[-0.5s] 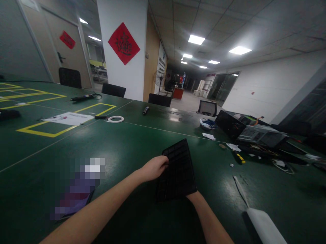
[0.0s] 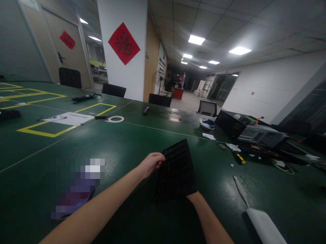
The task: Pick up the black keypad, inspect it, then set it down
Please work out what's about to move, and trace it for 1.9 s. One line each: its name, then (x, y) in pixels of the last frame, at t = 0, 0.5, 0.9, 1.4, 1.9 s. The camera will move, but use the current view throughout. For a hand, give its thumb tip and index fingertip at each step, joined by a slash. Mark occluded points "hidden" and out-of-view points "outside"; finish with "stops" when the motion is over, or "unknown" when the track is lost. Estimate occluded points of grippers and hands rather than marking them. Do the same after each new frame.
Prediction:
black keypad tray: (177, 171) (177, 169) (134, 138) (125, 141) (123, 141)
left hand: (164, 160)/(165, 161) (170, 167)/(167, 162) (131, 139)/(125, 139) (112, 134)/(109, 132) unknown
right hand: (179, 171)/(176, 168) (176, 169)/(173, 164) (207, 169)/(208, 162) (209, 172)/(212, 166) (209, 172)/(212, 166)

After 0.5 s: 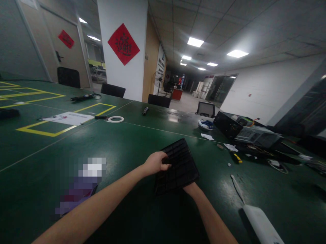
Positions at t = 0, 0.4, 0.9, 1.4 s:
black keypad tray: (177, 167) (134, 138) (126, 141) (124, 141)
left hand: (170, 166)/(167, 161) (132, 138)/(126, 138) (113, 134)/(110, 132) unknown
right hand: (176, 167)/(173, 163) (205, 168)/(207, 161) (208, 171)/(210, 165) (208, 170)/(210, 165)

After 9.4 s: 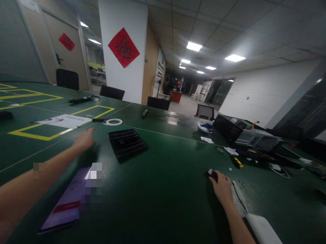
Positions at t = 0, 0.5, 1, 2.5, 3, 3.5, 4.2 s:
black keypad tray: (128, 144) (128, 144) (128, 144) (131, 141) (131, 142) (130, 142) (170, 173)
small black mouse-like device: (212, 175) (213, 175) (213, 174) (213, 175) (213, 175) (213, 175) (181, 175)
left hand: (92, 139)/(95, 130) (85, 144)/(81, 147) unknown
right hand: (212, 177)/(215, 172) (212, 176)/(215, 171) (212, 176)/(215, 171) (212, 176)/(215, 171) (212, 176)/(214, 171) (212, 176)/(215, 171) (179, 181)/(178, 169)

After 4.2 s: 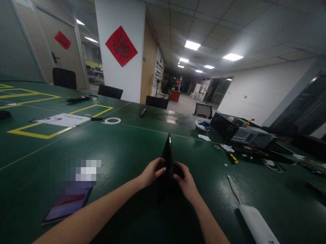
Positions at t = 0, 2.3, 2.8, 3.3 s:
black keypad tray: (167, 168) (178, 175) (176, 176) (174, 175)
left hand: (167, 169)/(167, 165) (167, 178)/(167, 168) stops

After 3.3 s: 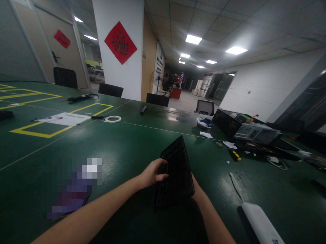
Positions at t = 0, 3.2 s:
left hand: (167, 176)/(167, 167) (169, 165)/(164, 169)

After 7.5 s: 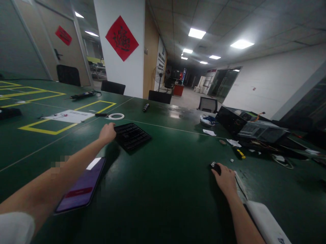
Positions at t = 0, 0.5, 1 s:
left hand: (114, 131)/(114, 126) (106, 138)/(101, 137) unknown

